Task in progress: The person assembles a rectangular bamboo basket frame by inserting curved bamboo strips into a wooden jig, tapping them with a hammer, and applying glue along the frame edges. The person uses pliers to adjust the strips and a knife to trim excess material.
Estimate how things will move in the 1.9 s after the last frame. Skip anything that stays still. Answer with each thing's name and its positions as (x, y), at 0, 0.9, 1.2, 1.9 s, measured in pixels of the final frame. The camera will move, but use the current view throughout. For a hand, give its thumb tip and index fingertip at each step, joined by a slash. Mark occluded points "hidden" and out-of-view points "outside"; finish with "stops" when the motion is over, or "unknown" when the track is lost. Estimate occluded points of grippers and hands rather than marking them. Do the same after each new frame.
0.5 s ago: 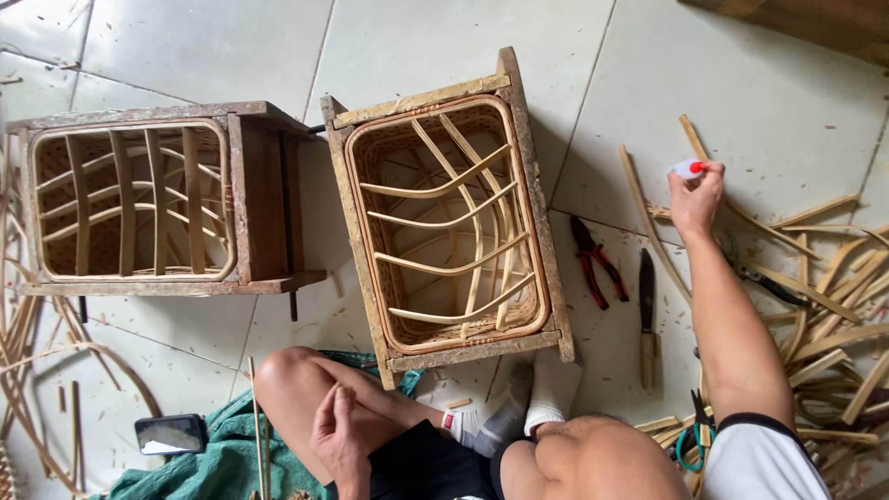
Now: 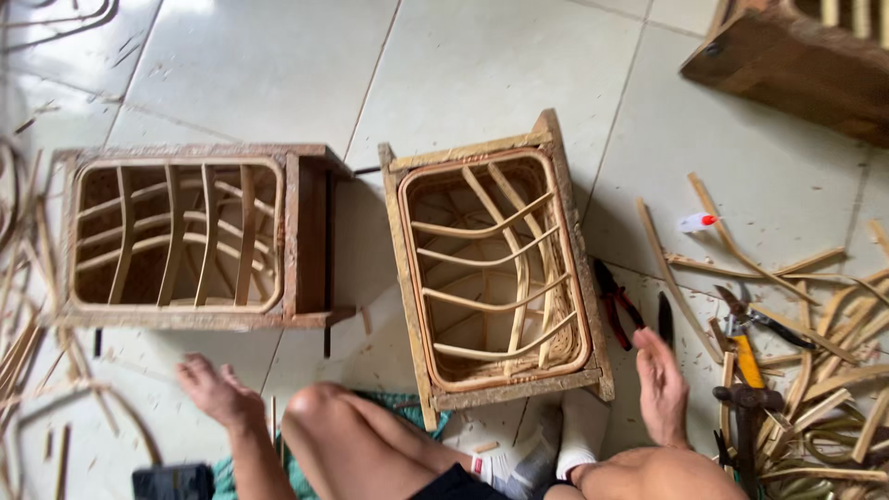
reddish wooden jig holding a bamboo basket frame: (192, 236) (259, 48) (242, 26) (242, 26)
yellowish wooden jig holding a bamboo basket frame: (493, 271) (504, 301) (500, 288) (465, 279)
left hand: (180, 353)/(170, 357) (207, 56)/(192, 45) (445, 196)/(430, 144) (300, 311)/(285, 305)
right hand: (645, 351)/(647, 327) (630, 372)/(636, 352) (622, 375)/(627, 352) (620, 276)/(641, 247)

